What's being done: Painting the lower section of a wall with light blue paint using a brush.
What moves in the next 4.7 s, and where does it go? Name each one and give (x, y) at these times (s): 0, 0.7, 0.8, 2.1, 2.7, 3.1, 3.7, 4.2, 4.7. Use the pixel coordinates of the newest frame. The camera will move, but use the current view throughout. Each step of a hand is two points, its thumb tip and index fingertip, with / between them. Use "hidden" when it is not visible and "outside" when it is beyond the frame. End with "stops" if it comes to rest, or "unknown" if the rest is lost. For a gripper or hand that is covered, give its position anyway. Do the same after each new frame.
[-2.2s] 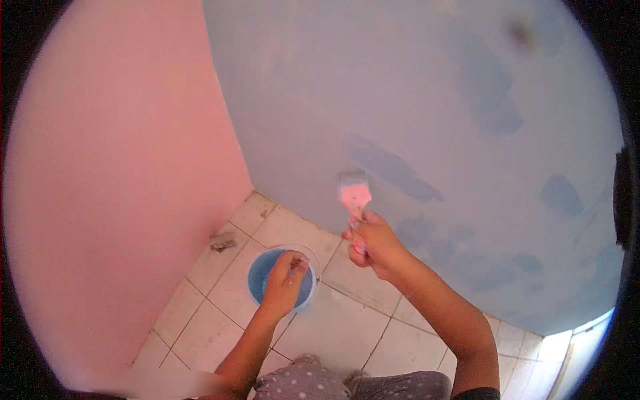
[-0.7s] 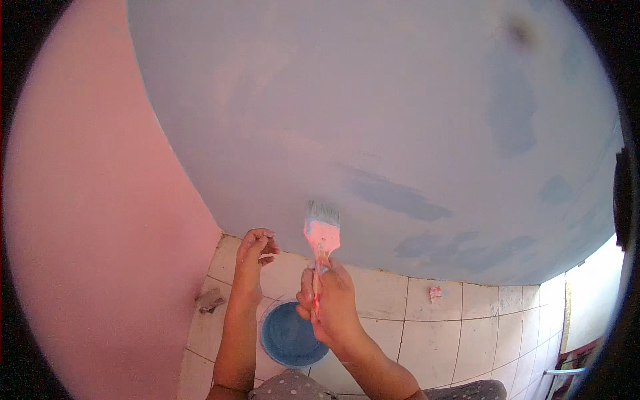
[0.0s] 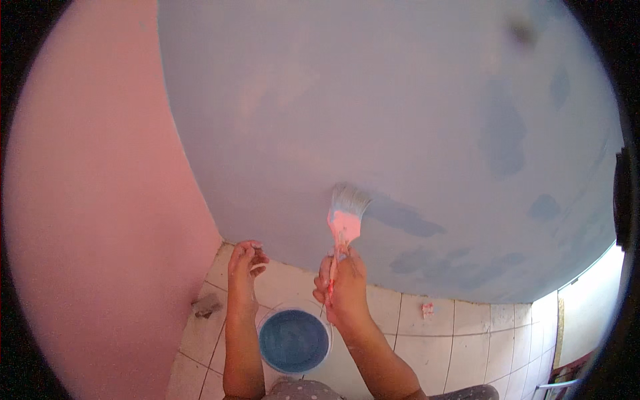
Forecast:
pink-handled paintbrush: (344, 229) (309, 276) (307, 282) (282, 346) (325, 313) (332, 135) (307, 147) (315, 154) (330, 152)
left hand: (247, 245)/(256, 245) (252, 284)/(252, 284) (249, 290)/(248, 291) (256, 316)/(261, 322) (229, 294)/(239, 300) (270, 220)/(281, 221) (263, 216)/(274, 217) (257, 207)/(266, 208) (198, 205)/(213, 201)
right hand: (342, 247)/(333, 253) (327, 291)/(320, 299) (326, 296)/(322, 304) (285, 350)/(295, 349) (357, 333)/(344, 328) (335, 197)/(348, 178) (304, 203)/(318, 182) (307, 198)/(327, 178) (324, 203)/(343, 184)

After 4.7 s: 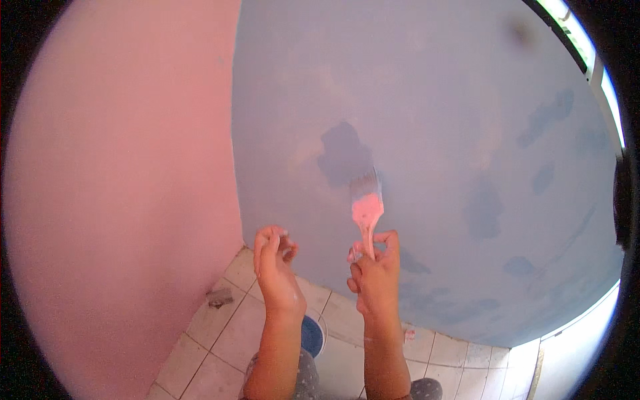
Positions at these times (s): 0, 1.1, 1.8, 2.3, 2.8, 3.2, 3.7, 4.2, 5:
pink-handled paintbrush: (367, 211) (316, 169) (321, 216) (321, 203) (298, 217) (302, 212) (299, 220) (336, 263) (330, 238)
left hand: (273, 231)/(281, 229) (258, 236)/(267, 233) (267, 234)/(277, 231) (260, 240)/(272, 237) (248, 241)/(260, 240) (249, 242)/(261, 240) (240, 239)/(248, 238) (243, 238)/(251, 236) (249, 238)/(257, 238)
right hand: (356, 244)/(371, 234) (311, 205)/(318, 180) (314, 238)/(325, 217) (311, 230)/(321, 208) (298, 245)/(306, 222) (291, 236)/(304, 212) (304, 247)/(311, 223) (329, 285)/(323, 278) (328, 252)/(316, 256)

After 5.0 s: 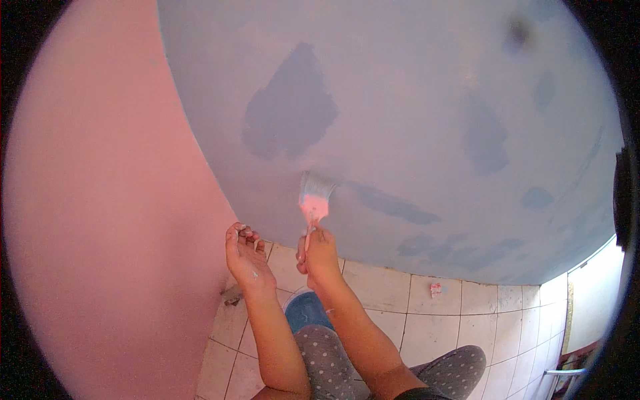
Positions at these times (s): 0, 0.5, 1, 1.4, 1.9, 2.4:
pink-handled paintbrush: (314, 209) (314, 217) (314, 211) (306, 206) (296, 214) (300, 197)
right hand: (316, 224)/(305, 230) (314, 228)/(305, 232) (314, 221)/(303, 233) (306, 214)/(296, 227) (294, 222)/(287, 231) (301, 212)/(295, 225)

